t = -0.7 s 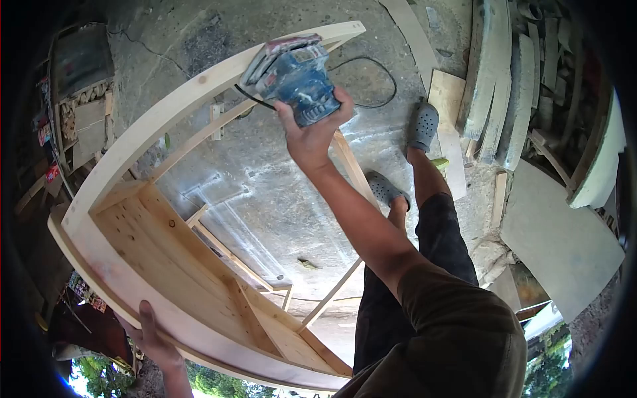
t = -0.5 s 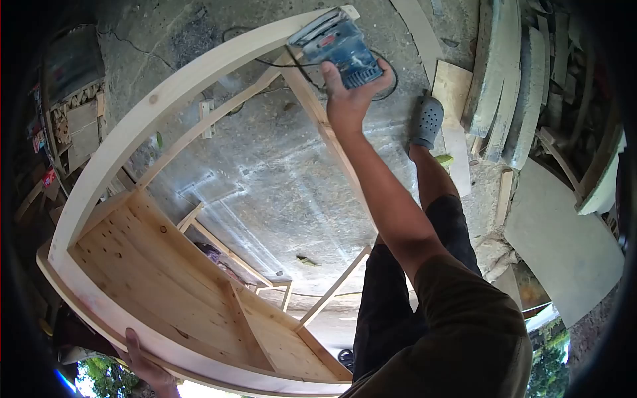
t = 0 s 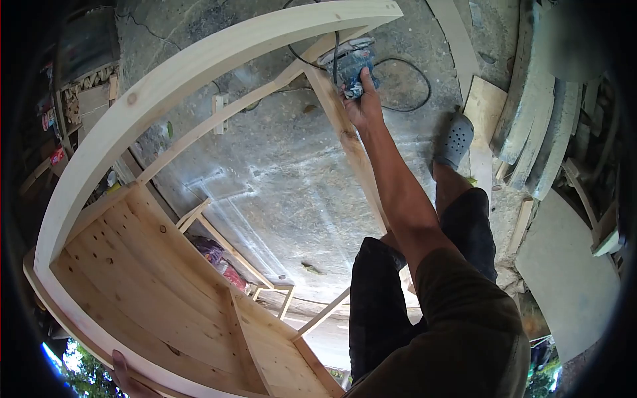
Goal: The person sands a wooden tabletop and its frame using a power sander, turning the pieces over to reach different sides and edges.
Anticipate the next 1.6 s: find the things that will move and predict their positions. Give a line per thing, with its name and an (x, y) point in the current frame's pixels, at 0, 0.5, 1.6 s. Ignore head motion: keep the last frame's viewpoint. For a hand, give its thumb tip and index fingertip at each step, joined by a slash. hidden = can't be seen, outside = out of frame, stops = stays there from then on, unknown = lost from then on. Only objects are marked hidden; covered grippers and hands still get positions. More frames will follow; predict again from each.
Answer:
blue power sander: (351, 66) (361, 62) (122, 212)
left hand: (111, 354)/(110, 340) (116, 356)/(111, 342) (121, 377)/(86, 356)
right hand: (366, 68)/(357, 67) (381, 66)/(370, 64) (113, 233)/(143, 185)

